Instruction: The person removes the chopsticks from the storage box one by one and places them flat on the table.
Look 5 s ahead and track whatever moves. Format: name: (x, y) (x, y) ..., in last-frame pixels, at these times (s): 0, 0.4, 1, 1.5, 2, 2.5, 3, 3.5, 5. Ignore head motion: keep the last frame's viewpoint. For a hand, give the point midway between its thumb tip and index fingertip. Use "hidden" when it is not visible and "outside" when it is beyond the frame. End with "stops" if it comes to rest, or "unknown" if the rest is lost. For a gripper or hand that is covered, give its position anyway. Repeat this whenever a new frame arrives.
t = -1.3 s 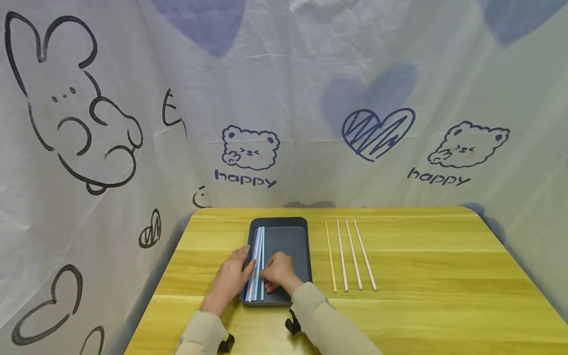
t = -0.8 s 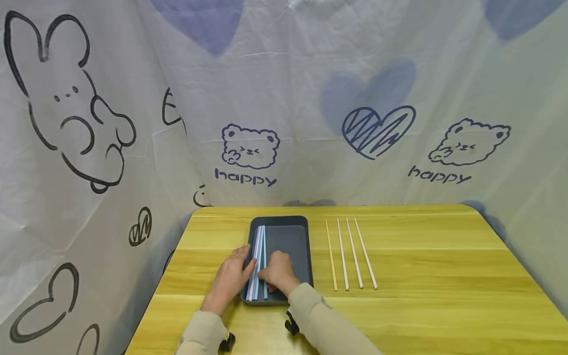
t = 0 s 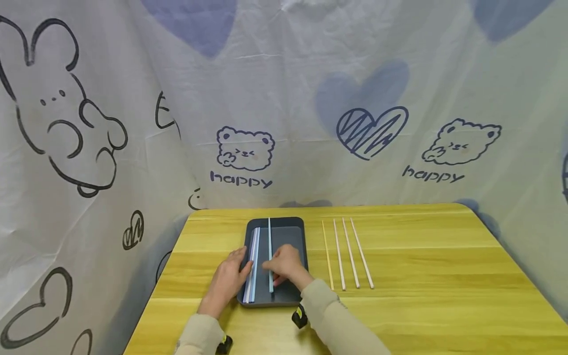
light blue chopstick: (270, 254) (285, 242) (309, 237) (332, 238) (357, 244) (371, 248) stops
right hand: (268, 262) (283, 251) (306, 244) (328, 245) (352, 250) (365, 253) (369, 256) (361, 250) (279, 254)

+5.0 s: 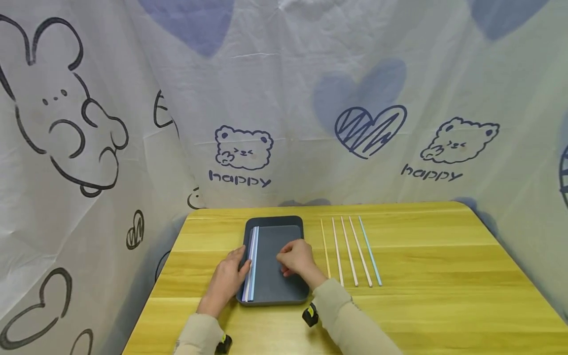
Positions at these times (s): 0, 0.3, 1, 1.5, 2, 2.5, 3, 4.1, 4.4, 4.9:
light blue chopstick: (255, 263) (255, 263) (254, 264) (254, 264) (256, 264) (258, 263) (260, 263) (283, 241) (296, 238) (326, 235)
right hand: (278, 253) (268, 260) (256, 266) (254, 270) (256, 271) (257, 271) (257, 270) (281, 251) (293, 248) (322, 244)

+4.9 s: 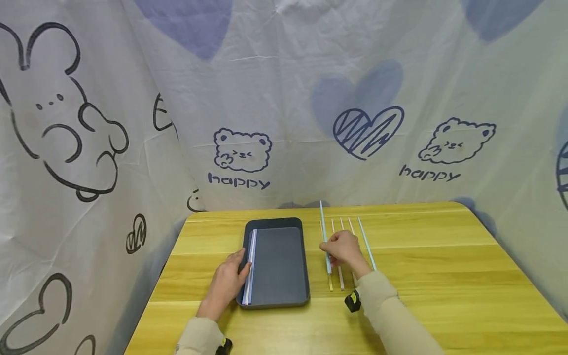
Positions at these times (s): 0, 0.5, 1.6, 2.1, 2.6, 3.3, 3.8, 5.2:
light blue chopstick: (325, 236) (354, 240) (380, 250) stops
right hand: (321, 245) (348, 247) (375, 256) (376, 258) (358, 244) (309, 244) (290, 247) (253, 273)

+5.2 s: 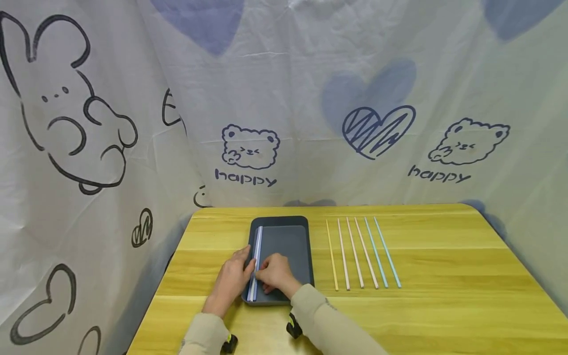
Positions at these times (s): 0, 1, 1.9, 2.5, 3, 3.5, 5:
purple chopstick: (258, 263) (261, 263) (270, 262) (284, 247) (301, 238) (334, 235) (399, 252)
right hand: (259, 271) (260, 270) (267, 269) (283, 253) (301, 245) (330, 241) (392, 253)

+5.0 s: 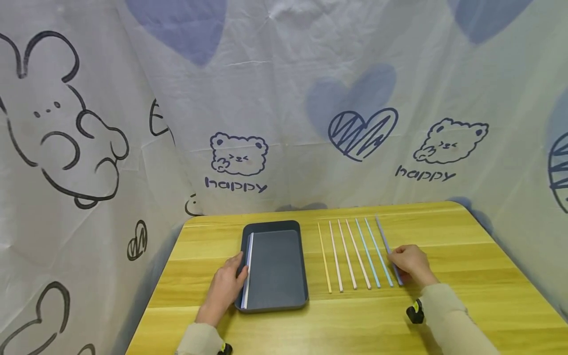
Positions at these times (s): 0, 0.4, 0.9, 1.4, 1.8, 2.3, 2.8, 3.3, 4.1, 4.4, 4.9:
right hand: (383, 253) (384, 254) (384, 256) (357, 243) (326, 242) (294, 249) (271, 262) (257, 273) (251, 281) stops

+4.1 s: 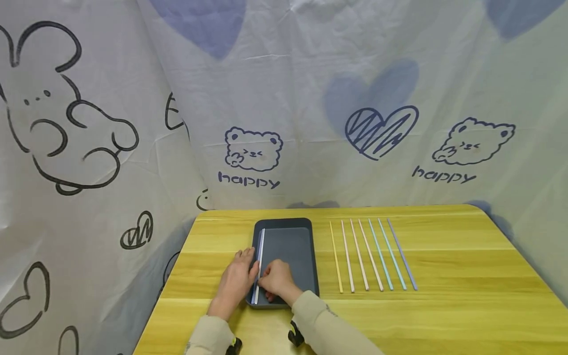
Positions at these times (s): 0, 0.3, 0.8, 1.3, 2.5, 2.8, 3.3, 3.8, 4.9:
white chopstick: (260, 265) (263, 265) (265, 264) (269, 258) (311, 231) (326, 231) (352, 232) (384, 236) (413, 249)
right hand: (262, 277) (262, 277) (262, 276) (267, 269) (307, 242) (321, 240) (346, 241) (376, 245) (410, 257)

